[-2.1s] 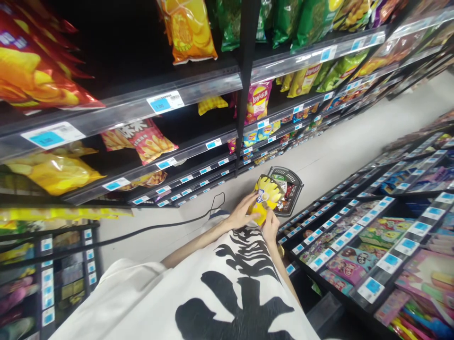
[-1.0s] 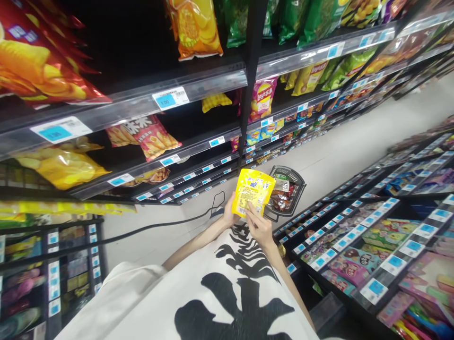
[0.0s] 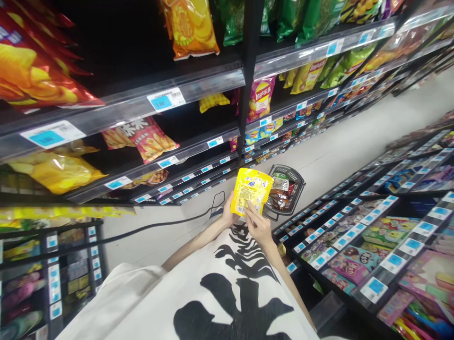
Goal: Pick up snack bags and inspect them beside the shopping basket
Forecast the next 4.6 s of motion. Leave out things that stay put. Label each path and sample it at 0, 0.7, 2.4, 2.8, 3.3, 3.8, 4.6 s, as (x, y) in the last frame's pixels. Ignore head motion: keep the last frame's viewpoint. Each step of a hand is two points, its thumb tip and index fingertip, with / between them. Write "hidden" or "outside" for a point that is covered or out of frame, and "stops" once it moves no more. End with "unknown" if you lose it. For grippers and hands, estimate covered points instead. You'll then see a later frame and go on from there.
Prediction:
yellow snack bag: (251, 193) (249, 191) (272, 199) (261, 201) (263, 200) (262, 198) (256, 197)
left hand: (231, 188)/(246, 189) (229, 188)/(243, 188) (255, 214)/(254, 198) (249, 202)/(250, 208) (250, 201)/(253, 207) (250, 199)/(252, 207) (243, 193)/(243, 202)
right hand: (248, 217)/(243, 209) (246, 215)/(241, 207) (263, 215)/(253, 214) (264, 218)/(248, 219) (277, 214)/(255, 206) (271, 210)/(259, 205) (254, 213)/(258, 207)

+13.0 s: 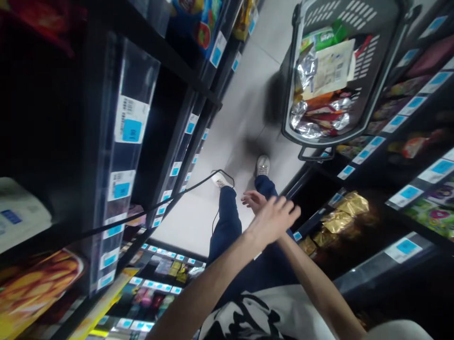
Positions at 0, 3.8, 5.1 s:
white and yellow snack bag: (18, 213) outside outside

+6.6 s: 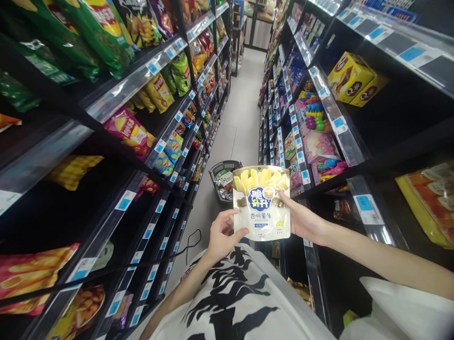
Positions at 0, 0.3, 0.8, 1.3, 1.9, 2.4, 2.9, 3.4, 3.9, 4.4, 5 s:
white and yellow snack bag: (262, 203) (262, 203) (266, 209) (244, 206) (257, 219) stops
left hand: (247, 230)/(238, 213) (243, 225)/(238, 210) (250, 232)/(255, 214) (246, 239)/(247, 211) (241, 258)/(261, 241) (244, 255)/(259, 235) (243, 256)/(261, 234) (243, 255)/(259, 235) (243, 255)/(260, 235) (243, 256)/(258, 238) (239, 251)/(254, 231)
right hand: (278, 192)/(259, 202) (276, 194)/(261, 202) (269, 213)/(260, 217) (268, 233)/(256, 209) (276, 195)/(274, 189) (277, 196)/(272, 190) (277, 198)/(272, 192) (276, 198)/(272, 193) (276, 198)/(272, 193) (276, 199)/(272, 193) (283, 188)/(275, 178)

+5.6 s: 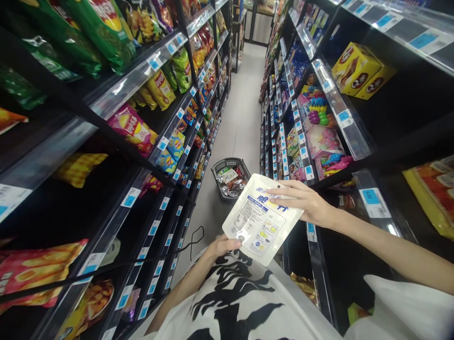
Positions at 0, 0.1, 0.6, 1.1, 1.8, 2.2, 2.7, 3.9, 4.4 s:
white and yellow snack bag: (262, 218) (263, 217) (264, 219) (284, 232) (287, 235) (287, 235) (287, 233) (270, 204) (261, 209)
left hand: (240, 244)/(256, 226) (240, 239)/(254, 221) (235, 217)/(248, 201) (250, 243)/(260, 220) (260, 248)/(262, 228) (259, 247)/(262, 227) (259, 247)/(259, 216) (252, 234)/(250, 213) (253, 233)/(252, 213)
right hand: (282, 213)/(269, 202) (282, 212)/(270, 201) (279, 208)/(276, 204) (276, 206)/(271, 189) (277, 207)/(270, 186) stops

